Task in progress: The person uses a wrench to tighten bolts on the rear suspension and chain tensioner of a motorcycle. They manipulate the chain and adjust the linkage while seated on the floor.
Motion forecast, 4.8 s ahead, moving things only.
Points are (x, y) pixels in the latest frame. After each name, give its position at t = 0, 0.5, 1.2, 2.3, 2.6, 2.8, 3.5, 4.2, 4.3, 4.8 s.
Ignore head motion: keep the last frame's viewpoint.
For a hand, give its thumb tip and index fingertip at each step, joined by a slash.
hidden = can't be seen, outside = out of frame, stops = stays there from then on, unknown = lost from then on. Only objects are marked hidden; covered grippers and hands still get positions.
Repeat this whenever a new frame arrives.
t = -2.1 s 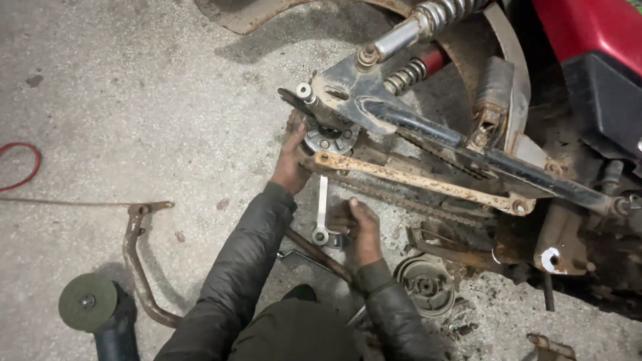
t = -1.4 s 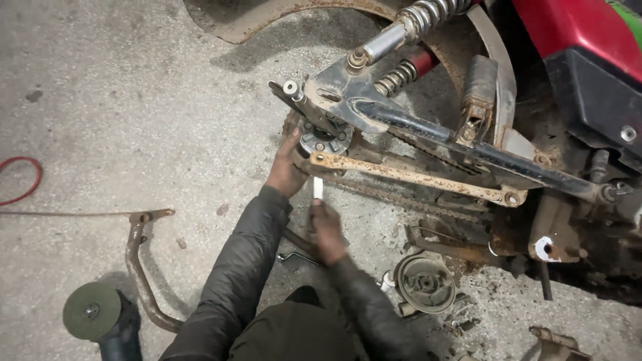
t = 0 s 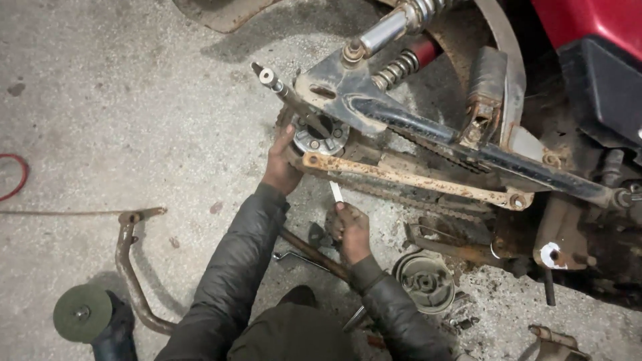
silver combination wrench: (337, 195) (286, 180) (370, 183) (341, 197) (351, 191) (357, 187) (339, 195) (308, 191) (306, 191) (310, 189)
left hand: (296, 124)/(307, 109) (303, 120)/(318, 123) (294, 126)/(315, 121) (294, 124)/(314, 136) (292, 120)/(315, 122) (293, 121)/(315, 122) (299, 122)/(306, 108) (298, 110)/(301, 98) (298, 110)/(302, 99) (303, 113)/(302, 108)
right hand: (337, 203)/(336, 216) (269, 194)/(264, 194) (394, 200)/(385, 204) (350, 215)/(352, 222) (341, 193)/(349, 207) (354, 195)/(361, 206) (321, 205)/(325, 214) (285, 193)/(294, 218) (284, 193)/(290, 214) (307, 193)/(295, 204)

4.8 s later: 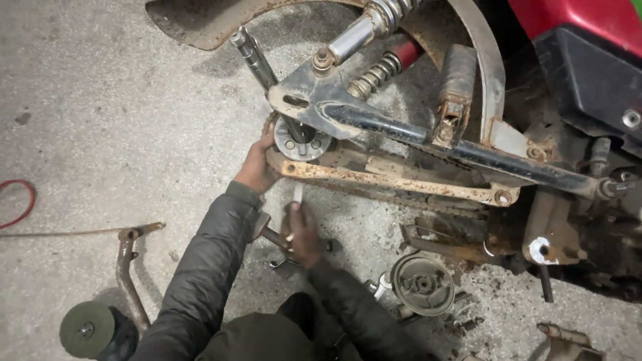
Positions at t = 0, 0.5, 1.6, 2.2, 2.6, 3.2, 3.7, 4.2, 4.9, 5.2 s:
silver combination wrench: (297, 197) (342, 191) (339, 193) (326, 196) (320, 197) stops
left hand: (281, 123)/(283, 118) (275, 128)/(285, 120) (275, 121)/(282, 109) (278, 119)/(282, 108) (278, 117)/(280, 109) (256, 17)/(256, 38) (261, 10)/(253, 42) (256, 13)/(250, 46) (257, 13)/(253, 47) (255, 8)/(256, 40)
right hand: (295, 201)/(284, 213) (353, 193)/(355, 197) (340, 193)/(344, 209) (326, 202)/(329, 219) (320, 204)/(320, 223) (310, 210)/(314, 224) (302, 212)/(319, 224) (306, 205)/(324, 218) (304, 196)/(322, 218) (305, 205)/(325, 219)

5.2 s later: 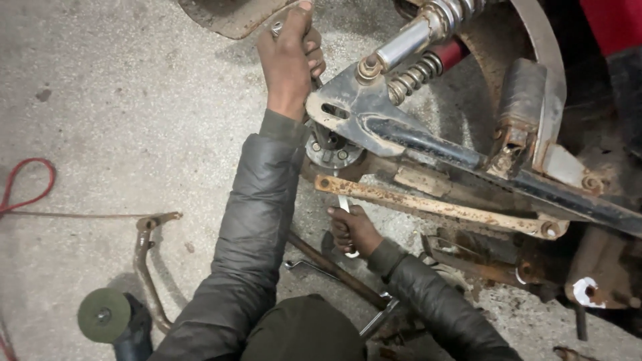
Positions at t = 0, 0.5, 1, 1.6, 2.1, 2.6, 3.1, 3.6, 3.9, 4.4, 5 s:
silver combination wrench: (343, 205) (333, 209) (330, 212) (331, 212) (347, 220) (346, 215) (363, 218) (360, 217) (351, 217) (333, 211) (308, 215)
metal socket bar and green screwdriver bunch: (312, 77) (313, 78) (309, 85) (309, 83) (302, 79) (308, 83) (357, 70) stops
left hand: (305, 3)/(301, 39) (309, 1)/(299, 47) (310, 18)/(298, 49) (319, 19)/(319, 45) (297, 64)/(322, 63) (299, 40)/(330, 43) (250, 95)/(270, 99) (272, 140)/(318, 131) (291, 133)/(315, 118) (302, 136)/(319, 127) (305, 129)/(308, 115)
right hand: (329, 210)/(349, 227) (318, 209)/(335, 228) (317, 207)/(327, 231) (325, 208)/(321, 219) (342, 206)/(335, 217) (334, 210)/(332, 214) (352, 208)/(344, 208) (349, 203)/(343, 198) (340, 210)/(342, 199) (320, 216)/(327, 227) (306, 201)/(297, 222)

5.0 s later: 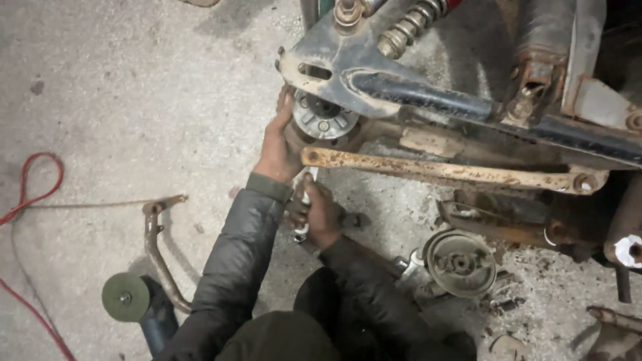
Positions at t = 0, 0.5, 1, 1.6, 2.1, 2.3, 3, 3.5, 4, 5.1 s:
silver combination wrench: (309, 189) (381, 153) (379, 163) (361, 178) (343, 180) (343, 179) (391, 164) (390, 144) (397, 140) (389, 141)
left hand: (293, 92)/(297, 76) (288, 89)/(308, 80) (294, 96)/(310, 81) (295, 89)/(305, 73) (296, 83)/(310, 71) (296, 82)/(315, 75) (285, 85)/(303, 72) (284, 86)/(306, 75) (279, 83)/(309, 77) (290, 94)/(302, 78)
right hand: (305, 174)/(298, 196) (414, 180)/(413, 161) (426, 176)/(428, 156) (371, 180)/(363, 201) (353, 191)/(340, 209) (351, 192)/(338, 210) (380, 151)/(385, 174) (402, 152)/(407, 161) (427, 178)/(433, 185) (445, 157)/(434, 154)

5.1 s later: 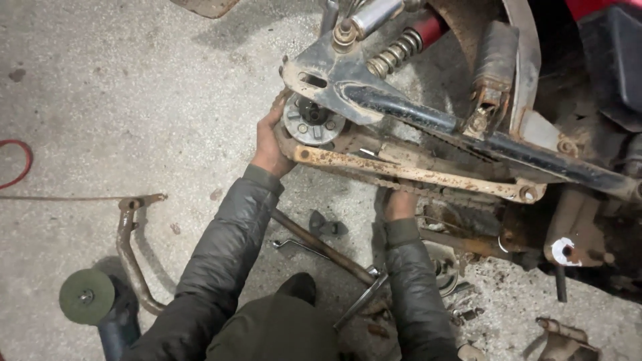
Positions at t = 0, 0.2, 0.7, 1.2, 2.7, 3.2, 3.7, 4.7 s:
silver combination wrench: (370, 154) (366, 152) (371, 155) (371, 153) (373, 158) (339, 183) (347, 182) (364, 182)
left hand: (286, 100)/(297, 88) (281, 92)/(296, 82) (284, 105)/(306, 104) (284, 103)/(304, 98) (271, 108)/(291, 90) (272, 112)/(294, 94) (270, 97)/(298, 84) (275, 105)/(304, 97)
right hand: (420, 172)/(409, 169) (424, 180)/(410, 173) (419, 181)/(416, 173) (406, 167)/(401, 170) (414, 197)/(416, 189) (345, 185)/(346, 180) (353, 183)/(351, 181) (360, 194)/(374, 206)

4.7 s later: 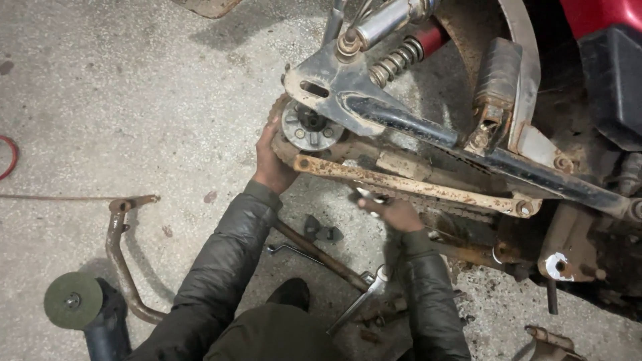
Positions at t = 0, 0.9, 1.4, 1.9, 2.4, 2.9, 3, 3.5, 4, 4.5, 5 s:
silver combination wrench: (361, 190) (318, 192) (318, 191) (312, 191) (312, 193) (364, 177) (363, 167) (365, 163) (369, 162) (370, 164) (370, 169)
left hand: (276, 112)/(305, 104) (276, 111)/(294, 97) (275, 112)/(288, 94) (277, 114)/(287, 96) (274, 115)/(292, 97) (276, 112)/(294, 94) (276, 110)/(293, 92) (277, 108)/(300, 93) (280, 110)/(304, 97) (269, 104)/(299, 86) (352, 147)/(369, 142)
right hand: (357, 201)/(370, 213) (302, 193)/(315, 223) (303, 195)/(314, 220) (296, 195)/(303, 223) (306, 192)/(300, 220) (357, 185)/(357, 193) (359, 184)/(358, 192) (384, 195)/(382, 202) (384, 191)/(384, 196) (396, 195)/(400, 197) (399, 200)/(399, 205)

